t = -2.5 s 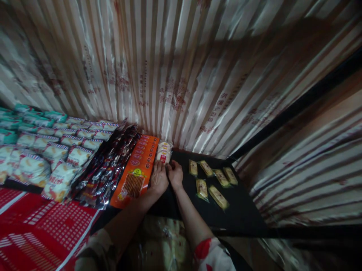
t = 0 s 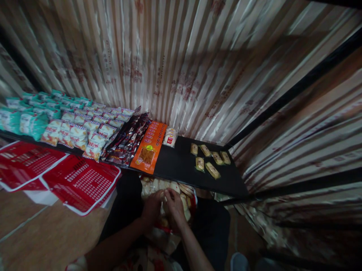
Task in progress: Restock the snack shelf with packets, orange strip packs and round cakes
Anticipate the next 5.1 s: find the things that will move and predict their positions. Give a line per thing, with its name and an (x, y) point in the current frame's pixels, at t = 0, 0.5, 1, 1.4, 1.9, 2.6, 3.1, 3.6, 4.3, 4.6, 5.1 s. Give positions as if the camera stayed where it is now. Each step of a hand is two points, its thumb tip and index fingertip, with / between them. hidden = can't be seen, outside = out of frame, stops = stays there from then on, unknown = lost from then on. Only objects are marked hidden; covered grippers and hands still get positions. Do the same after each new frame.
round white cake packet with red label: (164, 198) (162, 195) (163, 192) (165, 189) (167, 184) (167, 180) (169, 171) (172, 161) (172, 148) (171, 146) (171, 143)
left hand: (161, 206)/(165, 193) (159, 190)/(162, 190) unknown
right hand: (167, 191)/(166, 190) (168, 193)/(166, 189) (168, 192)/(168, 192) (169, 193)/(169, 189) (167, 191)/(166, 189) (173, 183)/(176, 180) (174, 174)/(175, 172) (177, 164)/(177, 164) (176, 150)/(176, 150) (176, 148)/(176, 148) (175, 146)/(175, 146)

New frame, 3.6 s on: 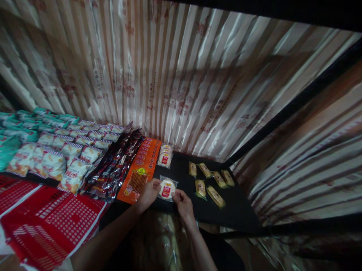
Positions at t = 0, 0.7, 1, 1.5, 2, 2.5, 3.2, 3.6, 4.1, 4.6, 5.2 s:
round white cake packet with red label: (166, 190) (166, 171) (166, 168) (165, 165) stops
left hand: (160, 187)/(162, 184) (162, 175)/(163, 167) (162, 173)/(164, 166) (162, 171)/(164, 163) (162, 173)/(163, 165) (163, 177)/(164, 169) (165, 221)/(169, 213) (158, 253)/(162, 243) (157, 254)/(162, 242) (157, 259)/(161, 242) (159, 248)/(164, 243)
right hand: (172, 193)/(172, 192) (171, 173)/(171, 173) (171, 170)/(171, 169) (171, 167)/(170, 166) (171, 166)/(170, 166) (171, 171)/(174, 168) (167, 215)/(162, 206) (163, 246)/(163, 233) (167, 253)/(166, 235) (170, 242)/(167, 236) (170, 232)/(165, 243)

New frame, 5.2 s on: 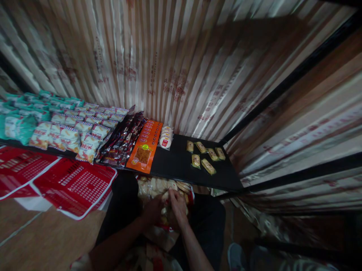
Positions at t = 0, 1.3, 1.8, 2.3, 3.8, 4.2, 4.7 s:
round white cake packet with red label: (166, 196) (163, 191) (165, 183) (166, 173) (167, 150) (167, 147) (167, 146)
left hand: (163, 200)/(166, 198) (162, 183)/(163, 187) (164, 182)/(163, 182) (164, 171)/(162, 173) (163, 149)/(163, 146) (162, 149)/(163, 144) (163, 150)/(164, 143)
right hand: (171, 188)/(167, 196) (169, 192)/(171, 191) (169, 189)/(171, 189) (172, 179)/(170, 179) (170, 155)/(171, 156) (170, 152)/(170, 153) (171, 152)/(170, 151)

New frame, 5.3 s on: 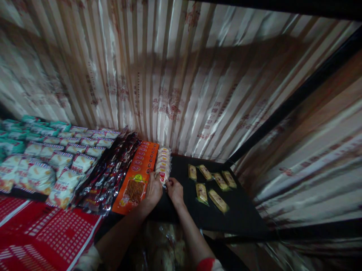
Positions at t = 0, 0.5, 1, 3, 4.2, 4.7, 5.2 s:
round white cake packet with red label: hidden hidden hidden (160, 263) (166, 239) (164, 235) (164, 228)
left hand: (159, 182)/(160, 174) (161, 192)/(164, 187) (158, 238)/(163, 239) (155, 244)/(160, 247) (159, 237)/(158, 232) unknown
right hand: (168, 181)/(166, 180) (169, 194)/(168, 188) (164, 237)/(158, 232) (165, 256)/(160, 245) (172, 241)/(174, 230) (169, 242)/(167, 234) (173, 235)/(173, 228)

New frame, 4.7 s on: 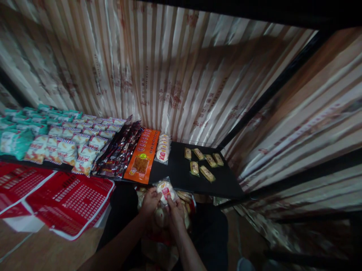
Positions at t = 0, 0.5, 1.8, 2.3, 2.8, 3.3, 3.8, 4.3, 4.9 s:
round white cake packet with red label: (166, 192) (165, 188) (164, 165) (163, 162) stops
right hand: (169, 196)/(168, 193) (172, 191)/(172, 189) (168, 167)/(167, 168) (168, 163)/(167, 164) (168, 163)/(167, 163) (168, 163)/(167, 163) (171, 170)/(170, 167) (175, 196)/(170, 193) (173, 203)/(169, 194)

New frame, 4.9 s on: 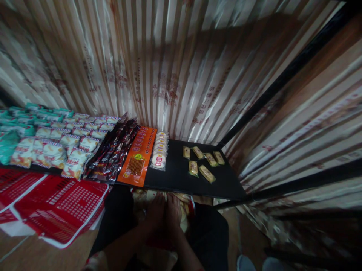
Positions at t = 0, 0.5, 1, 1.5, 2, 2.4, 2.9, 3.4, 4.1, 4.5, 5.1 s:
round white cake packet with red label: hidden hidden hidden (167, 204) (167, 205) (169, 205) (165, 200) (162, 190) (161, 177) (160, 172) (159, 167)
left hand: (162, 209)/(166, 198) (166, 210)/(169, 204) (164, 211)/(167, 210) (165, 213)/(169, 212) (162, 211)/(168, 202) (163, 208)/(165, 195) (161, 200)/(162, 197) (156, 191)/(157, 187) (154, 182)/(154, 173) (154, 181)/(155, 170) (155, 179)/(156, 168)
right hand: (171, 205)/(167, 195) (169, 206)/(165, 205) (169, 208)/(165, 206) (169, 213)/(165, 202) (173, 206)/(171, 198) (175, 203)/(171, 195) (171, 201)/(167, 194) (168, 191)/(167, 188) (167, 178)/(165, 177) (167, 174)/(166, 172) (165, 169)/(165, 167)

